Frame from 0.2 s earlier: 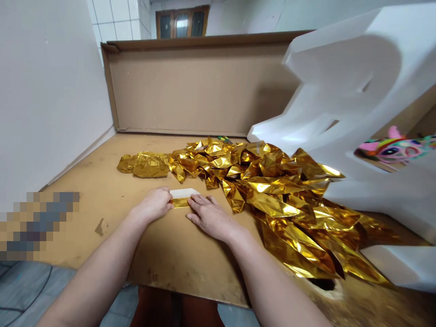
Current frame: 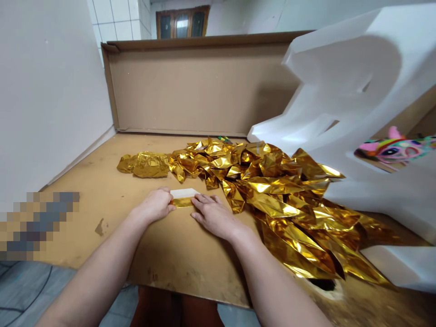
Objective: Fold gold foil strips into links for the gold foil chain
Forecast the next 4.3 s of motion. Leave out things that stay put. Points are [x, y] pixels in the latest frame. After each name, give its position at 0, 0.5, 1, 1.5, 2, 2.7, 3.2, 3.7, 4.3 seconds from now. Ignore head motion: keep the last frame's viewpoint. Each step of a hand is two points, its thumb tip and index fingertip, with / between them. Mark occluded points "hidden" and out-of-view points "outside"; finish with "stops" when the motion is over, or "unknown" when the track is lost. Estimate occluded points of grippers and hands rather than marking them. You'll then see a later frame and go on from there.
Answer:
left hand: [172, 206]/[170, 208] [178, 212]/[181, 214] [180, 221]/[191, 211] [180, 223]/[191, 212] [184, 228]/[191, 213] [184, 228]/[193, 213] [184, 229]/[192, 213] [180, 218]/[189, 212] [168, 203]/[174, 202]
right hand: [191, 213]/[188, 201] [191, 216]/[191, 216] [202, 206]/[193, 210] [195, 202]/[191, 202] [192, 202]/[192, 199] [205, 212]/[190, 203] [198, 214]/[185, 205] [195, 208]/[187, 204] [189, 204]/[189, 205]

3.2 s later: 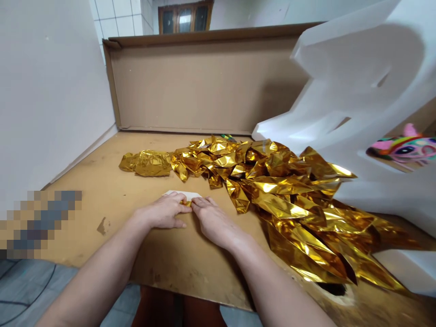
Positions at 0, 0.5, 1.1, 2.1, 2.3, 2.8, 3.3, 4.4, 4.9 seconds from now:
left hand: [186, 229]/[195, 213] [183, 218]/[192, 212] [170, 203]/[176, 202] [174, 206]/[173, 201] [175, 206]/[173, 202] [175, 207]/[173, 202] [174, 205]/[173, 200] [174, 202]/[174, 200] [172, 201]/[173, 200]
right hand: [201, 214]/[187, 205] [197, 207]/[190, 204] [191, 204]/[192, 205] stops

